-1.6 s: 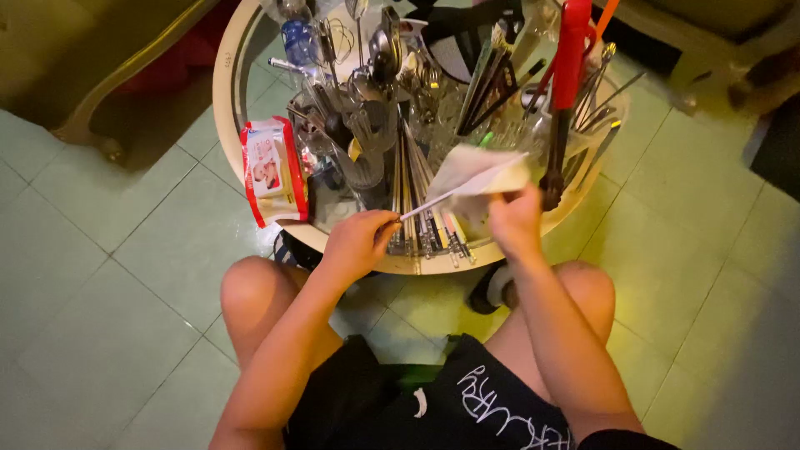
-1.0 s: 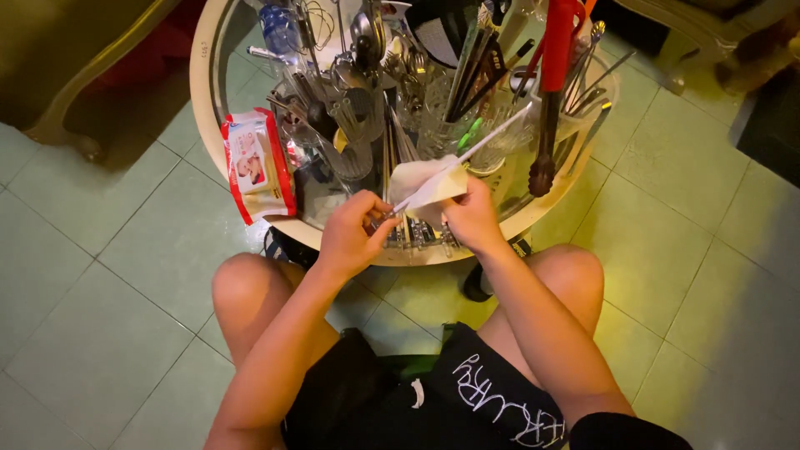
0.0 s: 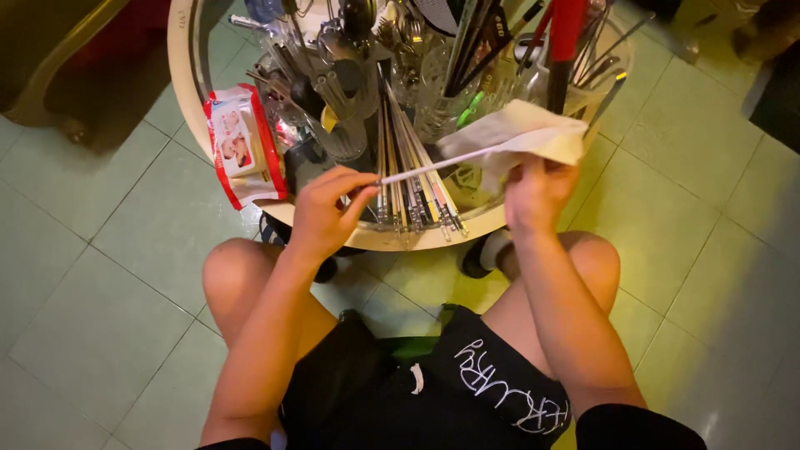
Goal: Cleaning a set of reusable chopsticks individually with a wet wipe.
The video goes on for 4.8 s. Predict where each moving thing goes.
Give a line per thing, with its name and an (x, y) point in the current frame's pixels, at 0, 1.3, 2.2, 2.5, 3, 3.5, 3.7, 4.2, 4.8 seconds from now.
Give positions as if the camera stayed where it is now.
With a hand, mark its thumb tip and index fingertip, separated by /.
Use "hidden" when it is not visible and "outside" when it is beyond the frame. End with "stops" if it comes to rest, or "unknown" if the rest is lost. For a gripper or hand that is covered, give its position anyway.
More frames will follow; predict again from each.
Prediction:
white wet wipe: (515, 138) (449, 152) (490, 144) (457, 158) (452, 155) (497, 140) (406, 184) (517, 130) (446, 158)
pale pink chopstick: (460, 159) (485, 144) (477, 152) (478, 149) (476, 139) (482, 150) (434, 132) (471, 165) (430, 190)
left hand: (375, 189)/(376, 176) (379, 196)/(377, 188) (382, 199)/(379, 189) (385, 205)/(382, 196) (379, 198)/(376, 189) (373, 193)/(379, 193) (395, 219)/(393, 211) (390, 223)/(391, 220) (397, 254)/(395, 246)
right hand: (529, 144)/(541, 132) (454, 168)/(461, 157) (502, 146)/(501, 137) (466, 164)/(473, 156) (466, 157)/(467, 148) (500, 153)/(521, 134) (419, 192)/(419, 179) (535, 128)/(542, 120) (451, 158)/(452, 146)

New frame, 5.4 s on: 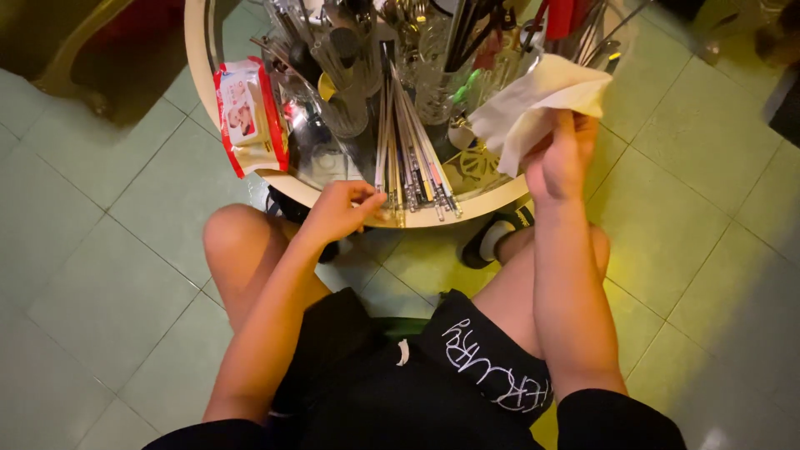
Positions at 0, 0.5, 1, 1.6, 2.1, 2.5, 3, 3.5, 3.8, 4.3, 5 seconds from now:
white wet wipe: (538, 103) (515, 112) (507, 115) (462, 113) (458, 126) (435, 125) (452, 131) (504, 113) (486, 128) (511, 119) (537, 111)
mint green chopstick: hidden hidden hidden (457, 120) (440, 142) (440, 122) (452, 134) (462, 148) (468, 141) (484, 140) (470, 143)
black chopstick: hidden hidden hidden (437, 123) (438, 137) (421, 126) (382, 147) (372, 123) (382, 135) (401, 134) (432, 131)
left hand: (383, 198)/(382, 203) (446, 42)/(443, 23) outside (355, 147)/(358, 141) (391, 211)/(392, 213) (381, 200)/(386, 190) (392, 214)/(380, 207) (387, 200)/(401, 208) (380, 196)/(394, 210) (370, 185)/(372, 195) (376, 191)/(378, 203)
right hand: (564, 103)/(569, 89) (534, 109)/(538, 92) (527, 111)/(523, 96) (474, 122)/(472, 120) (458, 128)/(462, 126) (460, 135)/(441, 125) (459, 123)/(462, 120) (521, 106)/(519, 99) (506, 115)/(503, 121) (532, 111)/(529, 104) (561, 102)/(561, 93)

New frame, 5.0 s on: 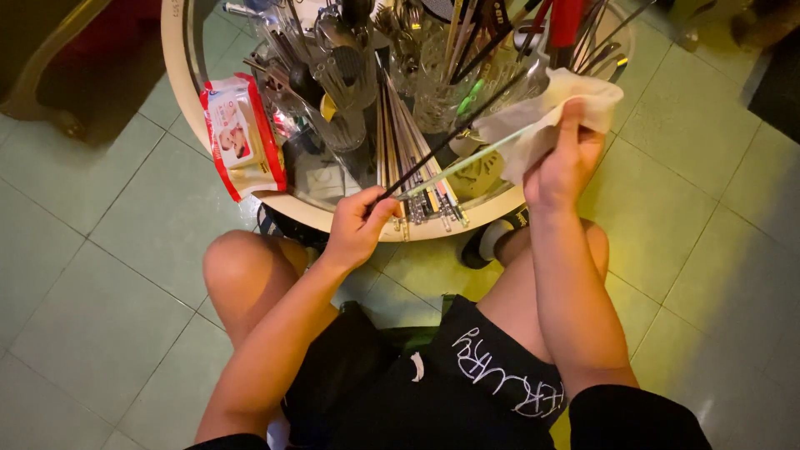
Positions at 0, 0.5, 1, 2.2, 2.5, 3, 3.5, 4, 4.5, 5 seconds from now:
white wet wipe: (554, 115) (448, 151) (516, 122) (533, 126) (411, 176) (522, 123) (419, 162) (507, 127) (449, 152) (488, 131)
mint green chopstick: (488, 150) (484, 131) (471, 140) (458, 159) (491, 156) (438, 147) (472, 137) (452, 148) (469, 137) (471, 143)
black chopstick: (448, 139) (430, 135) (395, 115) (392, 145) (431, 151) (363, 126) (437, 156) (407, 139) (405, 147) (394, 120)
left hand: (393, 203)/(395, 215) (386, 201)/(391, 211) (370, 194)/(377, 191) (364, 195)/(371, 201) (376, 202)/(378, 203) (341, 181)/(346, 188) (372, 198)/(373, 195) (361, 191)/(355, 185) (370, 195)/(371, 195) (360, 188)/(365, 205)
right hand: (579, 106)/(577, 96) (438, 164)/(440, 159) (520, 121)/(526, 109) (562, 121)/(556, 110) (408, 190)/(411, 185) (562, 107)/(542, 95) (425, 164)/(423, 160) (528, 119)/(524, 110) (462, 140)/(463, 131) (508, 127)/(502, 117)

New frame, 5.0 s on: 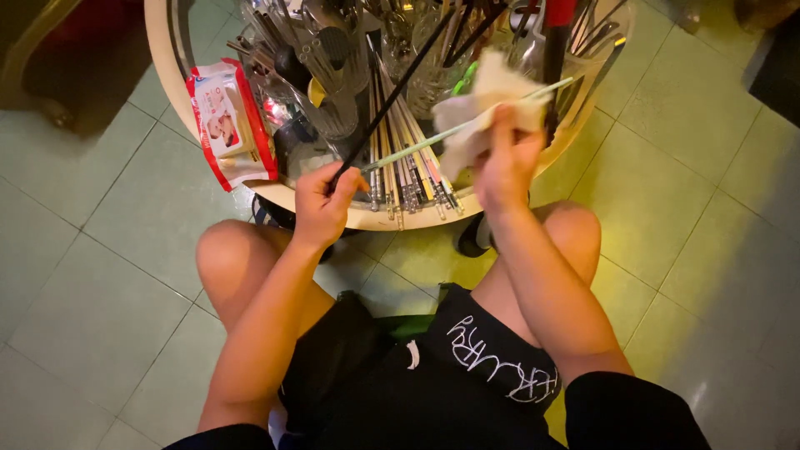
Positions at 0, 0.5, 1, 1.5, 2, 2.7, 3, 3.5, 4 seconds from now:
white wet wipe: (488, 112) (431, 144) (563, 78) (519, 101) (473, 127) (531, 111) (490, 123) (498, 116) (488, 112)
mint green chopstick: (470, 124) (472, 97) (408, 157) (392, 139) stops
black chopstick: (390, 100) (437, 139) (370, 177) (380, 142) (372, 137) (471, 139) (460, 135) (462, 141) (465, 144)
left hand: (355, 171)/(361, 189) (379, 189)/(382, 193) (362, 237)/(371, 247) (376, 197)/(393, 197) (370, 190)/(380, 216) (406, 192)/(411, 193) (399, 198)/(406, 194) stops
right hand: (508, 107)/(502, 97) (435, 137)/(433, 133) (605, 65)/(588, 54) (554, 85)/(543, 75) (494, 108)/(486, 99) (526, 100)/(526, 85) (478, 116)/(472, 106) (505, 109)/(511, 97) (488, 110)/(492, 113)

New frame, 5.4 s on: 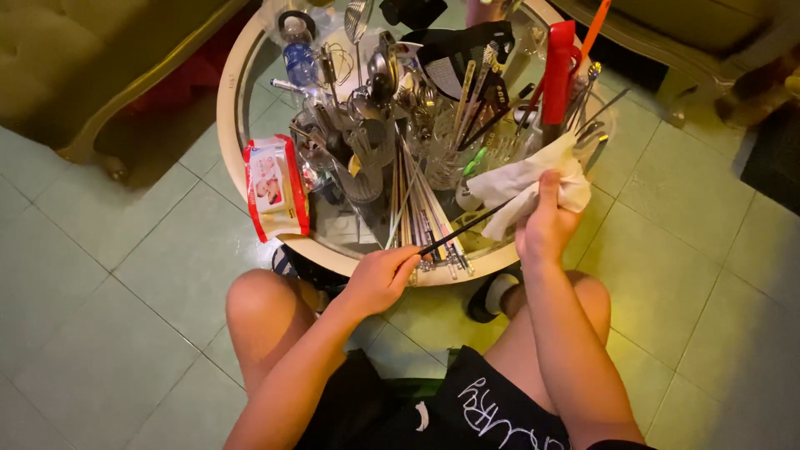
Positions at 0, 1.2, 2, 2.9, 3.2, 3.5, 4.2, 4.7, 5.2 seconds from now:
white wet wipe: (535, 181) (478, 187) (534, 173) (509, 182) (519, 177) (423, 210) (471, 187) (481, 187) (545, 164)
black chopstick: (481, 219) (460, 213) (472, 213) (476, 201) (477, 200) (475, 199) (465, 201) (460, 220) (410, 212)
left hand: (417, 261)/(424, 257) (414, 258)/(420, 251) (408, 254)/(409, 241) (392, 241)/(394, 234) (386, 238)/(390, 236) (385, 238)/(390, 242) (393, 240)/(390, 231) (408, 280)/(406, 271) (405, 283)/(404, 282)
right hand: (551, 173)/(554, 170) (479, 196)/(479, 193) (551, 172)/(541, 170) (515, 184)/(518, 179) (528, 180)/(534, 171) (425, 225)/(427, 221) (472, 195)/(470, 193) (496, 182)/(497, 178) (588, 162)/(582, 148)

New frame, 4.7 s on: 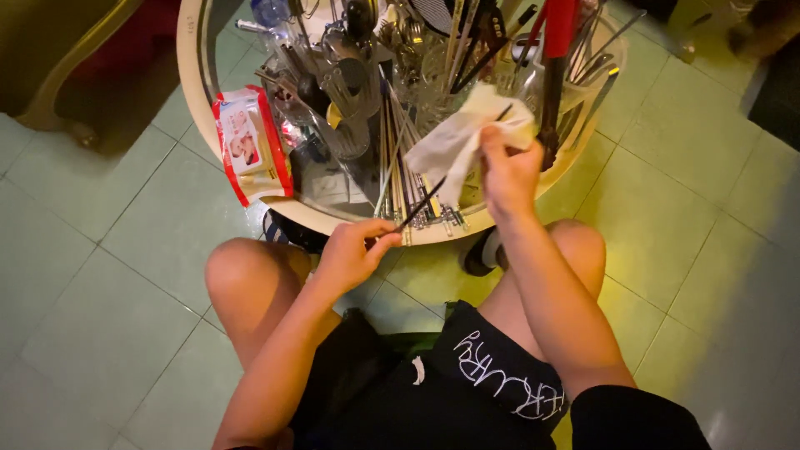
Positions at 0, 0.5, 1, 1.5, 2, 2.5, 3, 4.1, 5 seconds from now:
white wet wipe: (472, 135) (543, 105) (532, 121) (527, 123) (459, 138) (453, 140) (463, 142) (530, 143) (517, 137)
black chopstick: (450, 172) (398, 165) hidden hidden hidden hidden hidden hidden hidden
pale yellow chopstick: (452, 40) (452, 40) (452, 40) (462, 34) (428, 78) (477, 134) (450, 111) (475, 170) (452, 158)
left hand: (397, 238)/(395, 229) (395, 241)/(394, 240) (442, 131)/(430, 88) (459, 18)/(463, 7) (467, 202)/(461, 195) (411, 216)/(407, 210) (386, 201)/(391, 185) (406, 226)/(409, 210) (371, 200)/(375, 193)
right hand: (489, 128)/(490, 124) (591, 100)/(584, 85) (570, 110)/(563, 99) (560, 113)/(551, 105) (482, 143)/(462, 128) (463, 149)/(462, 130) (469, 165)/(479, 118) (543, 123)/(538, 115) (534, 120)/(532, 110)

